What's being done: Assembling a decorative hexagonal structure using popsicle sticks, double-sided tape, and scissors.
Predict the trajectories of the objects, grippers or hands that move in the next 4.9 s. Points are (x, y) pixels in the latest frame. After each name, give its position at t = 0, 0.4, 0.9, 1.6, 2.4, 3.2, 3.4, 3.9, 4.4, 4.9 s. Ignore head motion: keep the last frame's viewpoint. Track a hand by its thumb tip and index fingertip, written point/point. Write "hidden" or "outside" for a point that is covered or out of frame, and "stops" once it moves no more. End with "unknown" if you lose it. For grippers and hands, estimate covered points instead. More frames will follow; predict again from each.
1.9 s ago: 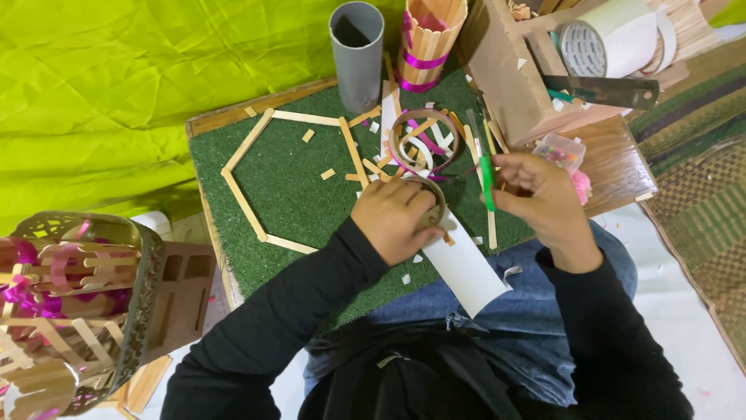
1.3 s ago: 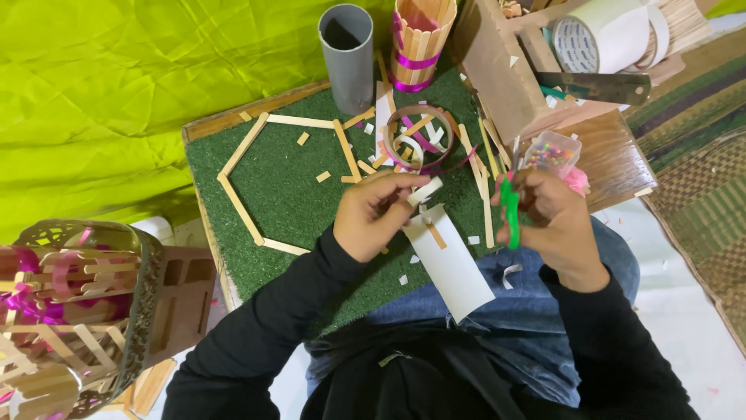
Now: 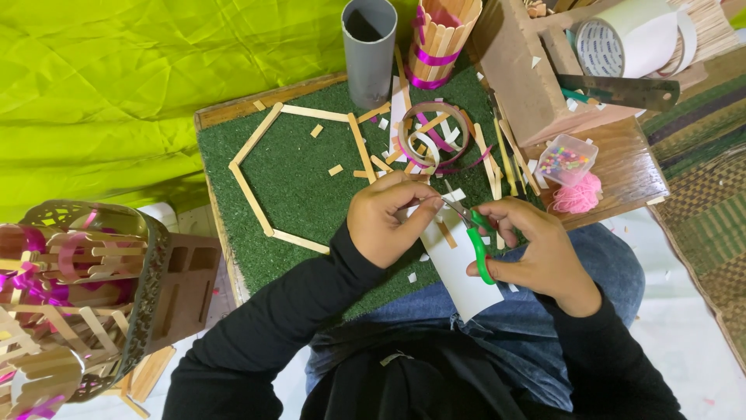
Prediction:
green-handled scissors: (471, 230) (470, 229) (473, 228) (478, 223) (479, 199) (457, 175) (455, 177) (452, 194) (442, 207) (442, 207)
thin white double-sided tape roll: (434, 202) (435, 203) (436, 203) (438, 202) (441, 215) (456, 211) stops
small white piece of tape: hidden hidden hidden hidden (429, 198) (426, 166) (425, 170) (422, 184) (427, 174) (445, 225)
left hand: (437, 201)/(438, 203) (437, 202)/(441, 204) (439, 202)/(443, 204) (440, 200)/(441, 196) (431, 194)/(431, 196) (425, 179)/(420, 160) (427, 175)/(423, 161) (417, 171)/(410, 179) (421, 173)/(399, 164) (450, 227)/(404, 183)
right hand: (465, 271)/(480, 213) (464, 269)/(479, 212) (469, 265)/(481, 217) (484, 250)/(491, 216) (455, 208)/(482, 164) (476, 185)/(466, 149) (472, 186)/(466, 155) (469, 207)/(465, 174) (459, 224)/(460, 194) (457, 222)/(450, 221)

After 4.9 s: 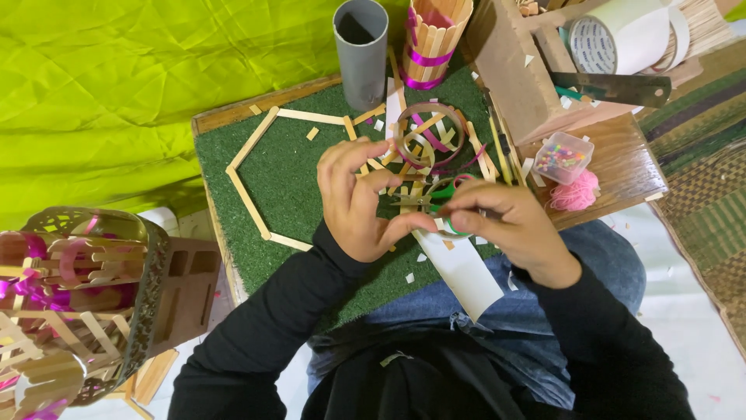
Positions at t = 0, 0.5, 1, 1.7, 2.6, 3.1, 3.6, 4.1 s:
wooden popsicle stick: (477, 148) (477, 148) (477, 148) (478, 138) (393, 218) (392, 219) (398, 213) (406, 203)
small white piece of tape: (441, 224) (457, 242) (522, 125) (536, 97) (425, 177) (427, 180) (429, 183) (424, 168)
left hand: (445, 225)/(399, 183) (462, 250)/(434, 226) (439, 194)/(415, 186) (426, 183)/(415, 181) (423, 202)/(427, 190) (419, 208)/(429, 197) (424, 211)/(429, 198) (425, 198)/(429, 186)
right hand: (453, 221)/(447, 220) (461, 255)/(469, 257) (501, 184)/(529, 135) (496, 158)/(537, 107) (436, 177)/(434, 179) (436, 175)/(436, 179) (434, 176)/(440, 181) (449, 169)/(454, 152)

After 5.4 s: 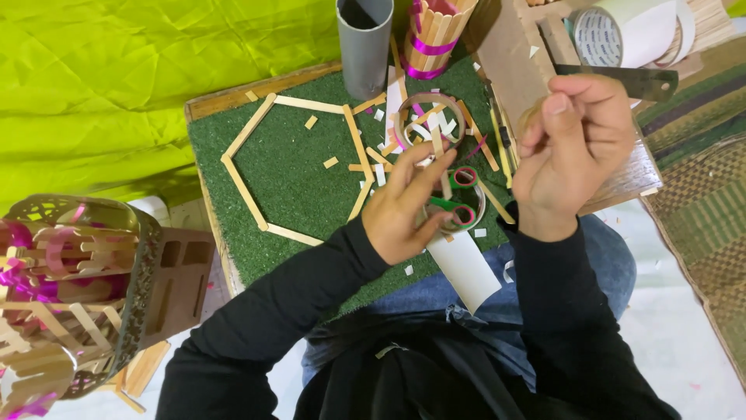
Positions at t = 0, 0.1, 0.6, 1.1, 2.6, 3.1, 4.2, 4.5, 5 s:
green-handled scissors: (450, 201) (450, 201) (450, 201) (438, 198) (499, 162) (481, 205) (487, 226) stops
thin white double-sided tape roll: (458, 203) (458, 203) (458, 203) (451, 204) (483, 199) (442, 242) (445, 260) stops
wooden popsicle stick: (442, 161) (449, 160) (458, 167) (379, 123) (388, 118) (400, 134) (421, 145) stops
small white piece of tape: (434, 124) (444, 126) (463, 137) (360, 87) (363, 86) (380, 102) (409, 109) stops
left hand: (439, 214)/(450, 153) (446, 219)/(459, 156) (453, 225)/(469, 176) (404, 165)/(405, 128) (435, 190)/(417, 134) (437, 203)/(426, 156) (442, 218)/(440, 172) stops
right hand: (560, 96)/(566, 87) (549, 103)/(549, 90) (555, 121)/(558, 111) (464, 206)/(458, 185) (474, 177)/(510, 135) (476, 247)/(482, 175) (502, 268)/(495, 209) (502, 268)/(494, 212) (513, 260)/(500, 218)

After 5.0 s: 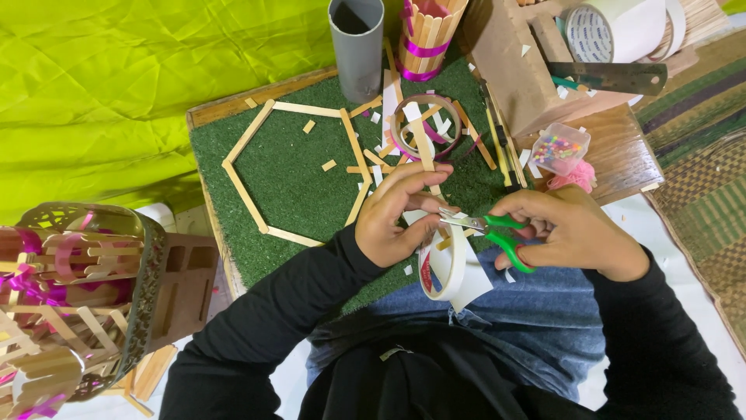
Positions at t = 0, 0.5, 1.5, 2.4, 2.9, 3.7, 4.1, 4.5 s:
green-handled scissors: (488, 230) (486, 225) (467, 196) (470, 186) (439, 152) (435, 144) stops
thin white double-sided tape roll: (443, 261) (441, 257) (446, 215) stops
wooden popsicle stick: (423, 148) (423, 147) hidden (326, 106) (339, 109) (361, 155) (356, 112) (383, 121)
small white piece of tape: (411, 111) (411, 110) hidden (284, 79) (300, 81) (338, 155) (327, 91) (360, 79)
small white piece of tape: hidden (444, 211) hidden (416, 167) (424, 181) (437, 203) (461, 170) (421, 171)
left hand: (437, 220)/(440, 175) (442, 218)/(440, 173) (437, 185)/(434, 153) (404, 162)/(363, 113) (414, 171)/(370, 116) (440, 198)/(390, 143) (424, 176)/(390, 119) (397, 160)/(406, 141)
right hand: (515, 260)/(501, 217) (517, 244)/(500, 215) (496, 202)/(481, 174) (484, 208)/(484, 181) (458, 169)/(460, 161) (444, 200)/(443, 202) (467, 178)/(468, 172) (423, 173)/(425, 169)

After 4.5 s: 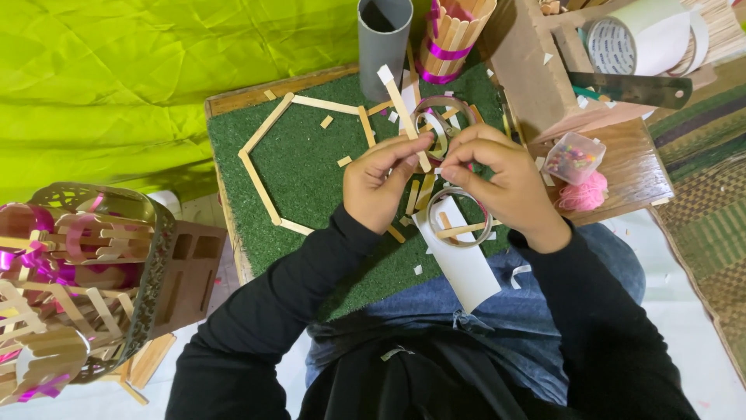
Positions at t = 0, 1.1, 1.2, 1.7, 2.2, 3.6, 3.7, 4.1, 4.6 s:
wooden popsicle stick: (404, 118) (408, 127) (412, 127) (424, 130) (416, 133) (411, 132) (410, 132) (397, 126) (409, 136)
small white piece of tape: (385, 75) (393, 93) (399, 94) (418, 91) (403, 91) (409, 99) (407, 98) (382, 87) (402, 99)
small white piece of tape: (439, 170) (426, 165) (426, 166) (429, 173) (429, 178) hidden hidden (416, 168) hidden
left hand: (415, 158)/(427, 140) (418, 161)/(432, 150) (420, 162)/(434, 151) (422, 169)/(438, 159) (422, 157)/(424, 128) (413, 168)/(415, 164) (414, 167)/(416, 164) (410, 157)/(412, 153) (413, 165)/(415, 160)
right hand: (442, 172)/(444, 168) (428, 161)/(433, 166) (428, 165)/(433, 165) (428, 178)/(462, 145) (433, 179)/(448, 140) (418, 177)/(410, 178) (417, 178)/(410, 178) (422, 165)/(424, 167) (419, 180)/(423, 184)

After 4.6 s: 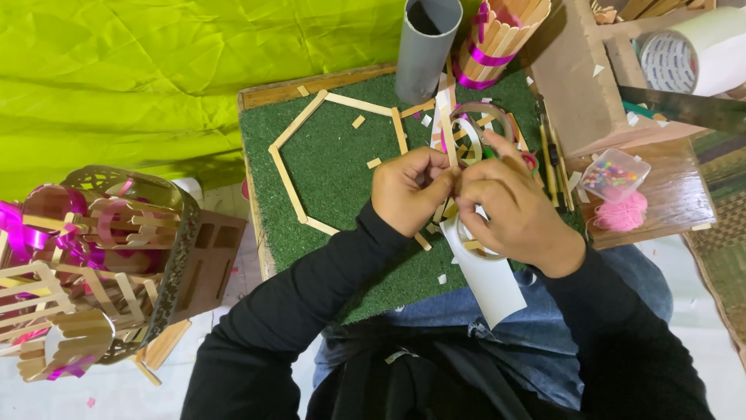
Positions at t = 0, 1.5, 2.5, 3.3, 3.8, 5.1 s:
small white piece of tape: (444, 107) (447, 110) (453, 108) (445, 102) (459, 109) (423, 97)
left hand: (449, 175)/(452, 170) (449, 182)/(452, 179) (456, 186)/(458, 182) (455, 181)/(458, 175) (461, 182)/(465, 180) (446, 169)/(450, 168)
right hand: (459, 192)/(463, 197) (459, 197)/(459, 204) (470, 194)/(485, 202) (475, 190)/(480, 195) (465, 193)/(477, 184) (480, 184)/(486, 184)

